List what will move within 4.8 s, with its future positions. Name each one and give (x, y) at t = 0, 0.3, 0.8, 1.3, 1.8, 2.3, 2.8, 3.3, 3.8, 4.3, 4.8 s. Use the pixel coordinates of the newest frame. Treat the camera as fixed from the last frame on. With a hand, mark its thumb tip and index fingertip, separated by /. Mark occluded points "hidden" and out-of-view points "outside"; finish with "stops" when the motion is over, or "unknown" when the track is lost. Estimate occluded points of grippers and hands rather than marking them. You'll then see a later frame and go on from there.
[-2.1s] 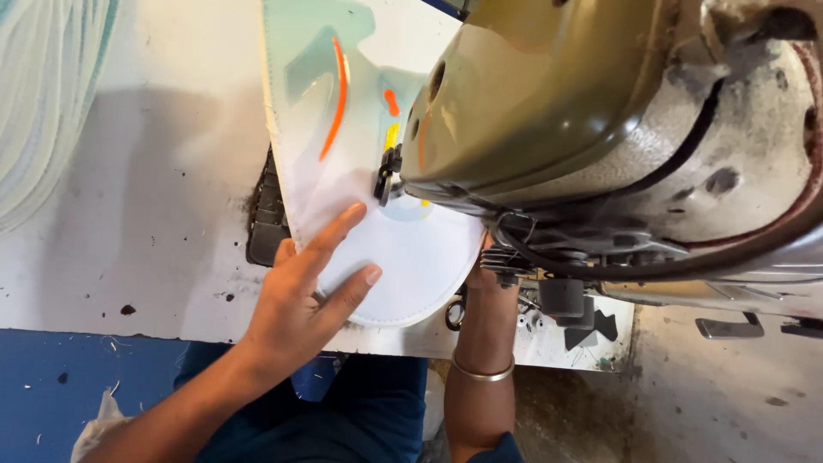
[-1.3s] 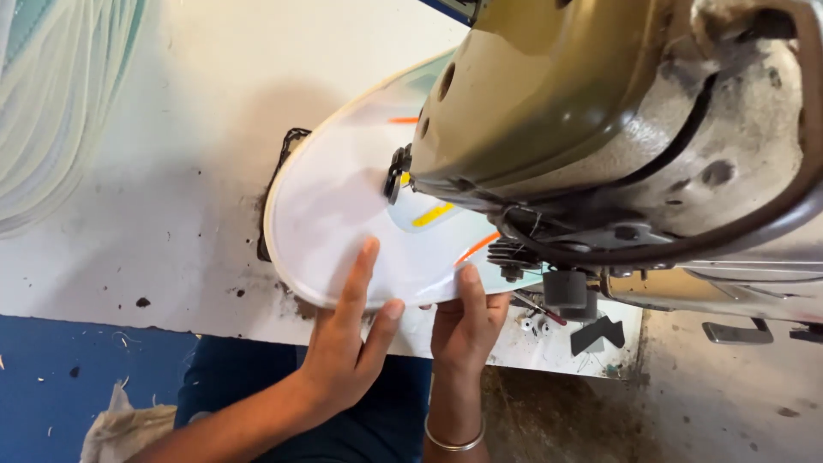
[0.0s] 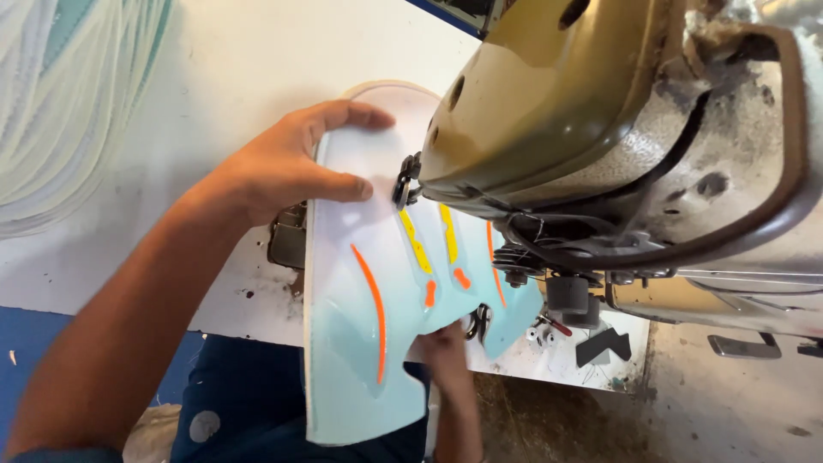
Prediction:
mint and white shoe upper: (431, 231) (433, 229) (419, 227) (419, 219) (432, 191) (425, 134) stops
mint and white shoe upper: hidden hidden hidden hidden hidden hidden outside outside (156, 124) (408, 365) (408, 305)
left hand: (363, 192)/(388, 128) (371, 269)/(356, 200) (357, 234)/(357, 175) (361, 208)/(360, 152) (371, 178)/(367, 112) (376, 136)/(370, 66) (303, 151)/(271, 92) outside unknown
right hand: (413, 324)/(416, 300) (576, 291)/(556, 277) (452, 343)/(463, 315) (451, 344)/(463, 317) (469, 319)/(483, 289) (480, 287)/(493, 265) (527, 317)/(493, 288) (422, 345)/(408, 335) (361, 450)/(367, 368) (446, 416)/(486, 353) (442, 365)/(480, 312)

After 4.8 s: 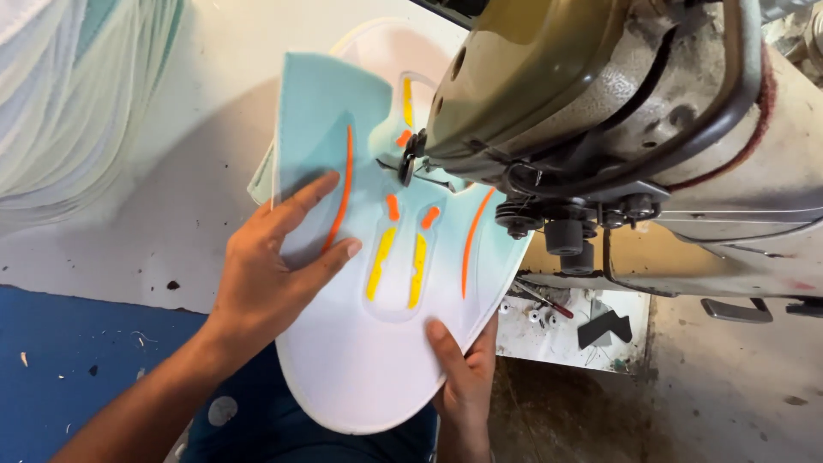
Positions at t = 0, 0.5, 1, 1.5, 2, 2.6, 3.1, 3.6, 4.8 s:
mint and white shoe upper: (418, 103) (418, 103) (408, 114) (455, 27) outside outside outside (347, 18) (347, 18)
mint and white shoe upper: (400, 268) (405, 233) (413, 215) (413, 215) (413, 215) (413, 215) (413, 215) (413, 215) (424, 187)
black scissors: hidden hidden (491, 302) (566, 299) hidden hidden hidden (491, 279) hidden
left hand: (353, 249)/(330, 177) (361, 209)/(338, 138) (281, 60)/(294, 75) (393, 49)/(383, 8) (417, 36)/outside (422, 39)/outside outside (266, 241)/(237, 188) (393, 272)/(366, 199)
right hand: (434, 325)/(469, 280) (440, 292)/(471, 253) (476, 309)/(487, 300) (538, 314)/(536, 316) (558, 241)/(566, 247) (554, 243)/(554, 246) (515, 239)/(527, 249) (468, 275)/(495, 253) (478, 224)/(461, 220)

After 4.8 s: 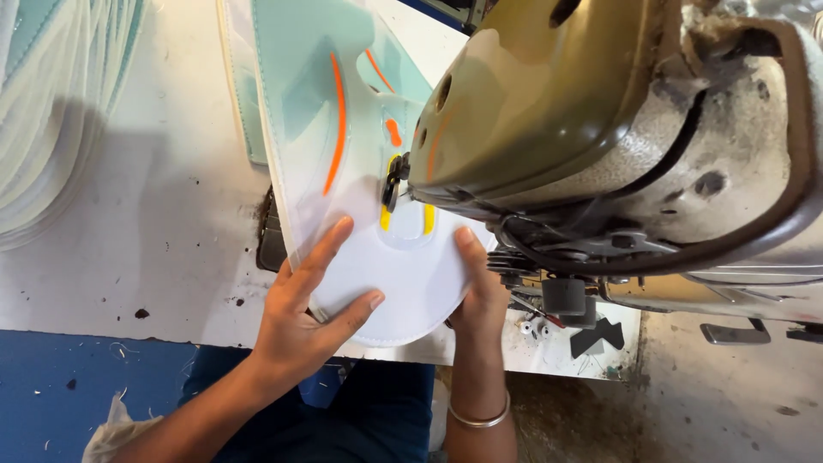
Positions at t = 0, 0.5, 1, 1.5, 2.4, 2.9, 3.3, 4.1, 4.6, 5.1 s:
mint and white shoe upper: (409, 203) (407, 170) (415, 199) (433, 202) (407, 233) (406, 233) (408, 224) (410, 145) (374, 126) (374, 126)
left hand: (377, 299)/(344, 223) (369, 275)/(347, 189) (324, 237)/(296, 183) (375, 269)/(359, 214) (351, 218)/(373, 145) (345, 237)/(337, 179) (357, 213)/(357, 147) (365, 146)/(360, 67) (213, 139)/(108, 22) unknown
right hand: (469, 235)/(451, 228) (519, 217)/(501, 193) (465, 268)/(464, 256) (447, 290)/(447, 268) (499, 285)/(474, 277) (476, 328)/(490, 291) (458, 336)/(477, 299) (480, 285)/(491, 262) (527, 296)/(496, 276) (403, 333)/(389, 333)

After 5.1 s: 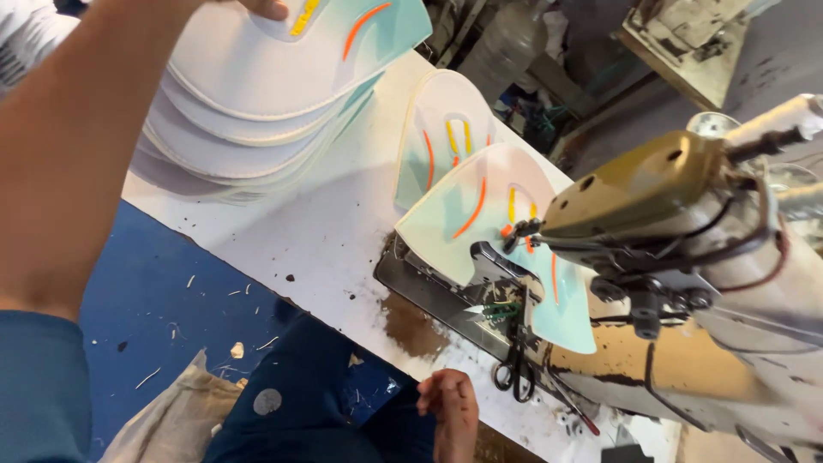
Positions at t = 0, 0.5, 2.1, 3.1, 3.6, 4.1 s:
mint and white shoe upper: (521, 206) (521, 206) (521, 206) hidden hidden (570, 184)
mint and white shoe upper: (299, 197) (301, 366) (504, 311) (519, 302) stops
black scissors: (516, 364) (516, 364) hidden (567, 383) (544, 304) (522, 228)
right hand: (453, 382)/(439, 378) outside/(410, 407) (516, 361)/(544, 338) (559, 392)/(583, 391) (622, 374)/(634, 359) (606, 343)/(603, 332)

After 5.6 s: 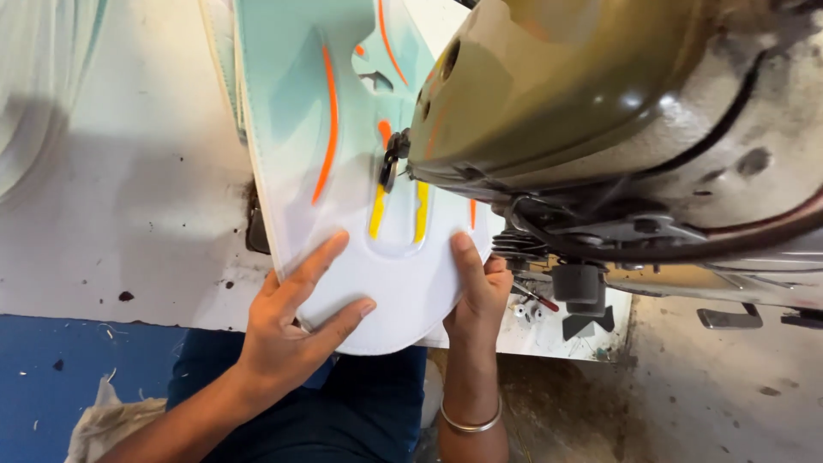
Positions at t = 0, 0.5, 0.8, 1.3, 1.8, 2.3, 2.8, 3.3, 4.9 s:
mint and white shoe upper: (400, 208) (417, 168) (412, 142) (427, 183) (433, 183) (429, 215) (419, 217) (418, 197) (412, 89)
left hand: (368, 308)/(341, 239) (384, 267)/(358, 191) (376, 246)/(357, 166) (336, 214)/(323, 170) (394, 241)/(366, 181) (362, 192)/(389, 135) (343, 215)/(347, 154) (362, 172)/(366, 112) unknown
right hand: (463, 242)/(453, 237) (494, 206)/(476, 189) (502, 206)/(489, 184) (479, 258)/(474, 241) (425, 289)/(426, 269) (444, 287)/(444, 268) (477, 321)/(497, 284) (464, 314)/(482, 277) (436, 308)/(416, 305)

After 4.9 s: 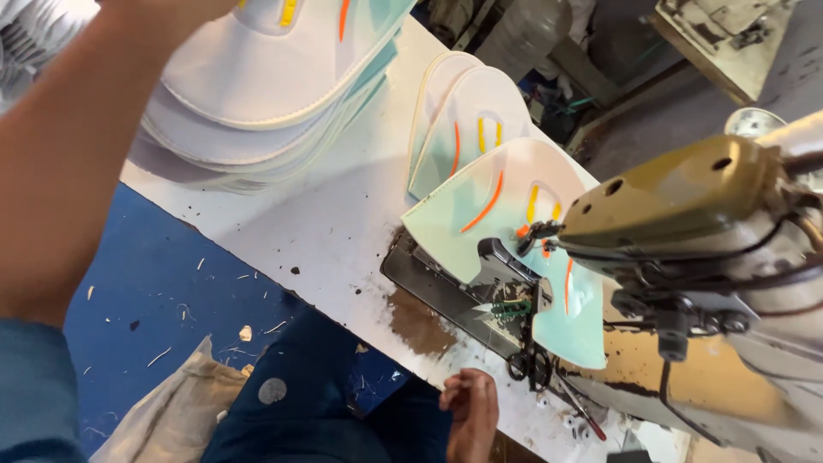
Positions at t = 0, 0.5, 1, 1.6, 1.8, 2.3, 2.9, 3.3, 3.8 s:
mint and white shoe upper: (544, 206) (544, 206) (544, 206) (544, 206) (544, 206) (544, 206) (547, 184) (546, 171) (540, 185)
mint and white shoe upper: hidden hidden hidden (483, 373) (482, 349) (487, 319) (495, 309) stops
right hand: (484, 379)/(467, 372) (440, 395)/(426, 392) outside/(425, 411) (513, 447)/(554, 413) (520, 413)/(553, 384) (523, 369)/(548, 348) (571, 322)/(561, 318) (542, 319)/(541, 313) (513, 362)/(527, 356)

